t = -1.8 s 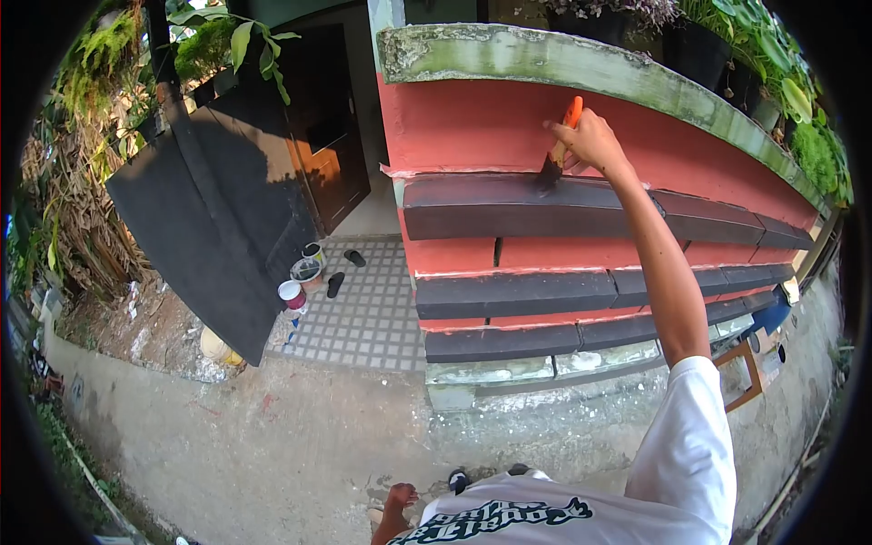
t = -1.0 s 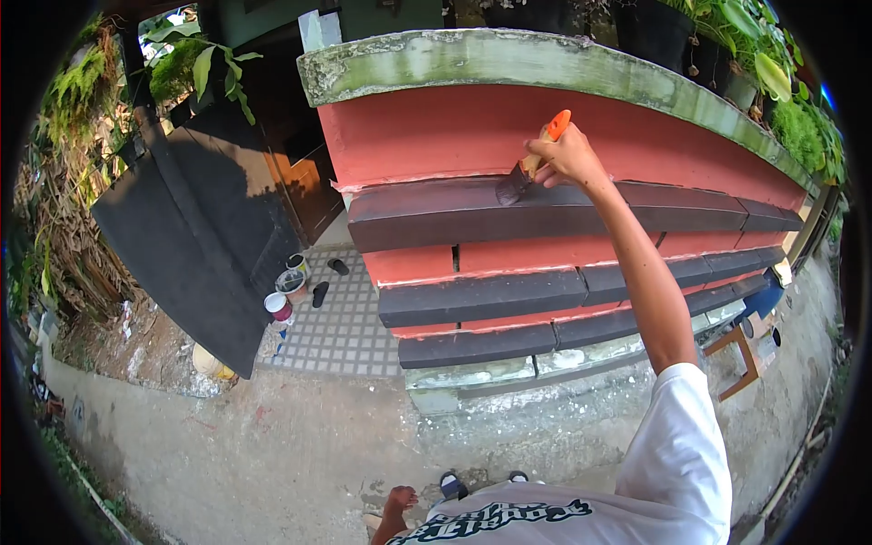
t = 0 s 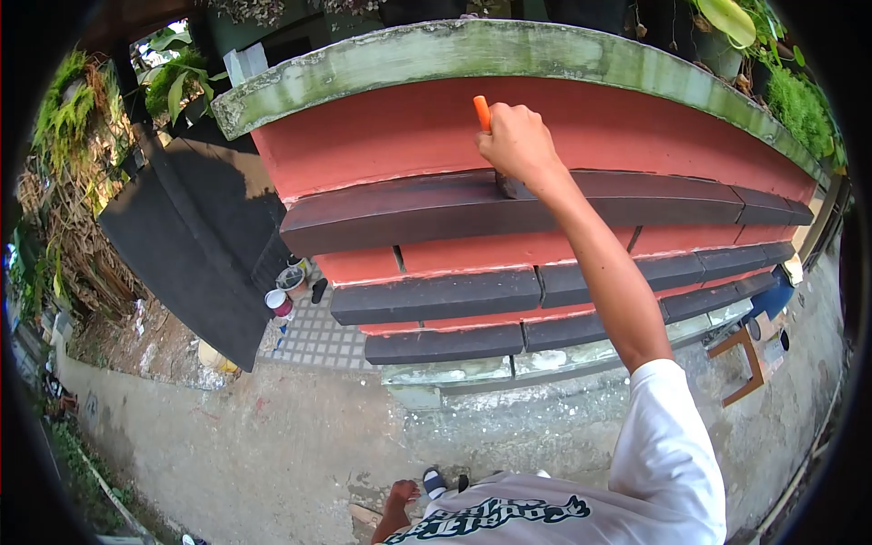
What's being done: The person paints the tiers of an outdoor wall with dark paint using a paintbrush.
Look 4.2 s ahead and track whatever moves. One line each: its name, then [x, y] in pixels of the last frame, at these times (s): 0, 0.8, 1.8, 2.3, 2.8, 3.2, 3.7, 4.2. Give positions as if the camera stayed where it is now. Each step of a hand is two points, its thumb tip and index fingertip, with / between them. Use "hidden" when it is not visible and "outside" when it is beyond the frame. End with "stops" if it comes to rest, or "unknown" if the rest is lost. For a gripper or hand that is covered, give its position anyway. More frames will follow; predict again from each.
orange-handled paintbrush: [495, 147] [503, 144] [562, 151] [574, 145] [554, 150] [568, 147] [506, 146] [542, 140]
right hand: [487, 135]/[499, 130] [503, 133]/[511, 134] [563, 132]/[569, 146] [576, 125]/[579, 139] [560, 132]/[561, 144] [571, 128]/[570, 140] [504, 128]/[507, 138] [539, 123]/[555, 126]

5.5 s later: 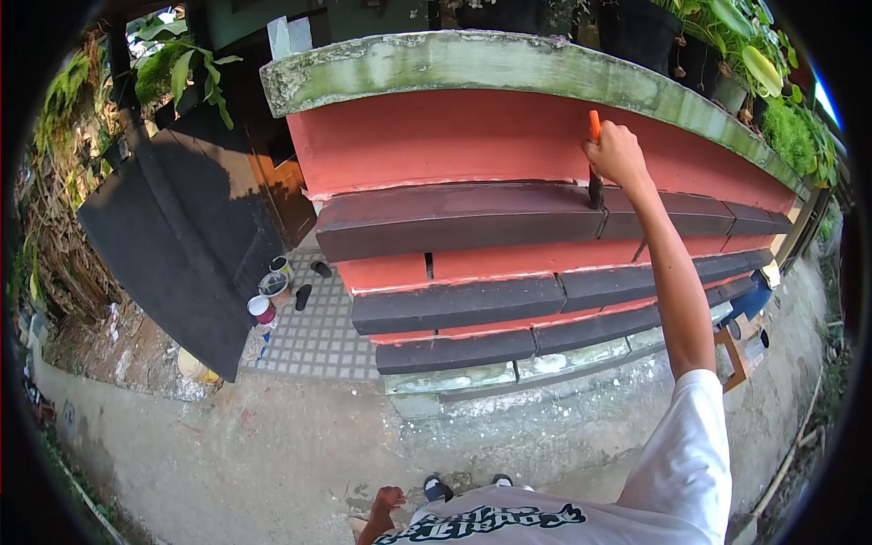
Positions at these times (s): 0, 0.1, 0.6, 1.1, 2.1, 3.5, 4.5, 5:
orange-handled paintbrush: [595, 161] [580, 165] [429, 159] [519, 149] [576, 161] [452, 162] [368, 173] [326, 179]
left hand: [400, 490]/[404, 493] [399, 490]/[402, 494] [394, 491]/[397, 494] [385, 491]/[388, 494] [396, 498]/[399, 501] [362, 501]/[366, 503] [347, 498]/[351, 501] [347, 504]/[352, 508]
right hand: [588, 142]/[600, 144] [574, 150]/[583, 149] [429, 141]/[436, 156] [511, 135]/[525, 136] [570, 142]/[583, 145] [445, 149]/[456, 147] [355, 166]/[370, 160] [325, 159]/[334, 172]

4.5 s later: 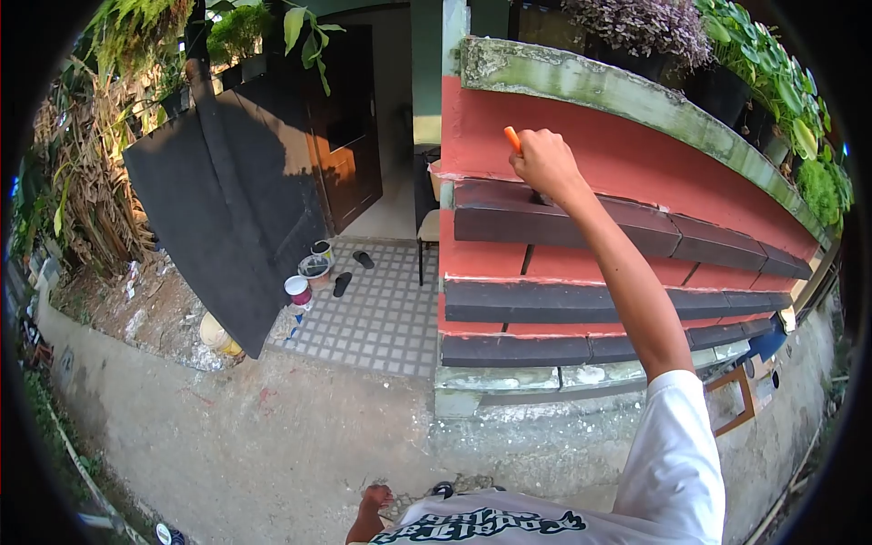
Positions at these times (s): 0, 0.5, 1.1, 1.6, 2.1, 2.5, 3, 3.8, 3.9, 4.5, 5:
orange-handled paintbrush: [526, 163] [478, 159] [463, 149] [512, 147] [542, 166] [485, 164] [547, 177] [499, 177] [507, 183] [583, 187] [625, 264]
right hand: [516, 154]/[528, 152] [483, 140]/[486, 155] [461, 134]/[471, 133] [507, 130]/[518, 130] [544, 147]/[552, 158] [480, 149]/[492, 151] [546, 157]/[555, 166] [504, 156]/[511, 173] [513, 161]/[519, 176] [579, 170]/[584, 171] [625, 260]/[625, 258]

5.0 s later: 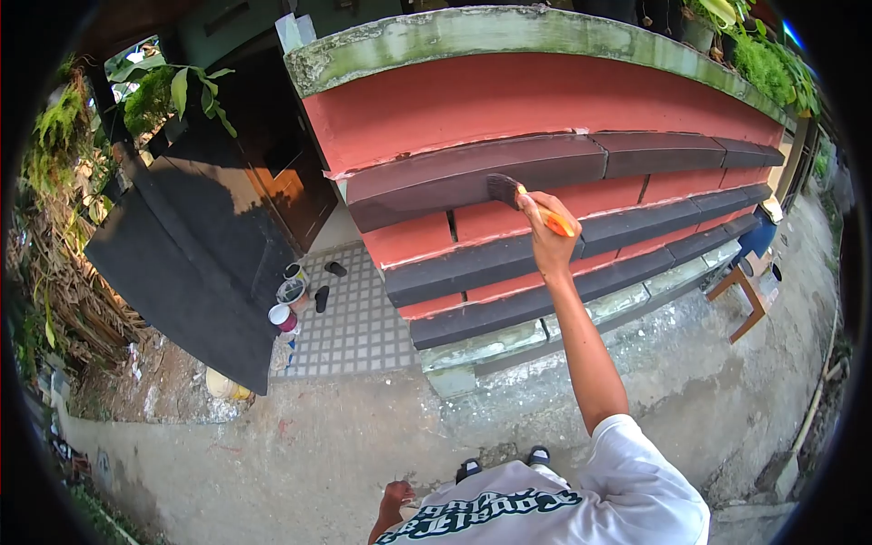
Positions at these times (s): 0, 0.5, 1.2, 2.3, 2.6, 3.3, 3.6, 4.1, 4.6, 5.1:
orange-handled paintbrush: [529, 203] [526, 204] [578, 206] [637, 198] [561, 212] [576, 206] [521, 201] [480, 221] [358, 254] [450, 232]
left hand: [407, 483]/[411, 485] [432, 480]/[435, 482] [472, 484]/[474, 486] [456, 472]/[458, 474] [445, 472]/[448, 474] [426, 481]/[429, 483] [415, 479]/[419, 481] [405, 484]/[409, 486] [400, 486]/[402, 488] [396, 484]/[399, 486]
right hand: [525, 199]/[528, 197] [520, 209]/[523, 203] [575, 213]/[574, 199] [632, 203]/[630, 192] [556, 220]/[554, 208] [573, 212]/[568, 202] [515, 207]/[512, 196] [478, 227]/[472, 217] [356, 264]/[348, 252] [441, 243]/[435, 229]

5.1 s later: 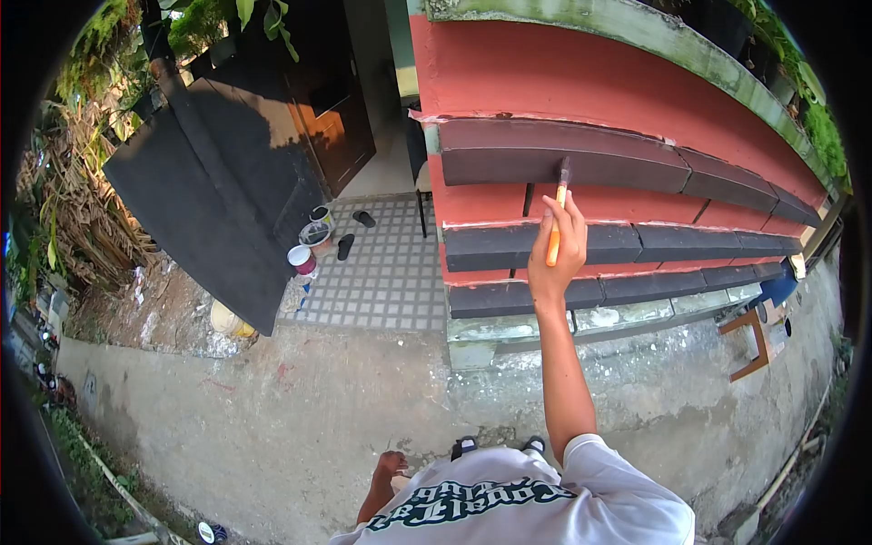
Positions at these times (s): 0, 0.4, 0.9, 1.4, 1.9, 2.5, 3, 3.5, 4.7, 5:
orange-handled paintbrush: [560, 207] [496, 218] [675, 221] [618, 210] [637, 210] [387, 258] [392, 260] [402, 211] [499, 125] [523, 123]
left hand: [403, 454]/[406, 457] [411, 454]/[413, 456] [441, 439]/[442, 441] [481, 439]/[483, 442] [422, 451]/[425, 453] [380, 426]/[382, 428] [330, 332]/[331, 334] [313, 341]/[315, 346] [397, 193]/[396, 198] [440, 187]/[438, 190]
right hand: [547, 217]/[546, 200] [493, 233]/[490, 217] [668, 224]/[671, 212] [612, 222]/[613, 206] [631, 213]/[629, 201] [387, 263]/[384, 256] [394, 250]/[394, 254] [408, 205]/[407, 209] [496, 125]/[501, 125] [519, 122]/[523, 124]

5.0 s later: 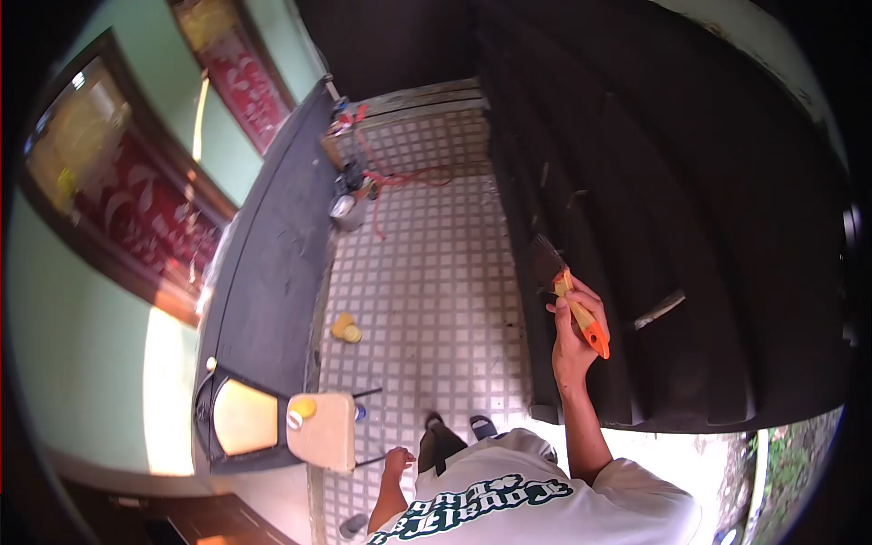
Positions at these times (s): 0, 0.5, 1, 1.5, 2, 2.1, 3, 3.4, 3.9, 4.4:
orange-handled paintbrush: [568, 292] [622, 326] [662, 379] [665, 355] [654, 339] [630, 268] [637, 283] [662, 435] [644, 340] [648, 535]
left hand: [406, 450]/[411, 453] [398, 372]/[400, 375] [407, 349]/[405, 355] [413, 346]/[412, 351] [408, 329]/[407, 334] [409, 327]/[407, 333] [415, 319]/[413, 325] [416, 318]/[412, 324] [419, 330]/[416, 335] [447, 387]/[447, 387]
right hand: [560, 300]/[566, 292] [614, 321]/[611, 316] [649, 370]/[658, 358] [653, 351]/[660, 341] [647, 334]/[651, 324] [622, 277]/[623, 266] [630, 286]/[632, 272] [658, 421]/[666, 412] [638, 341]/[641, 330] [641, 535]/[647, 531]

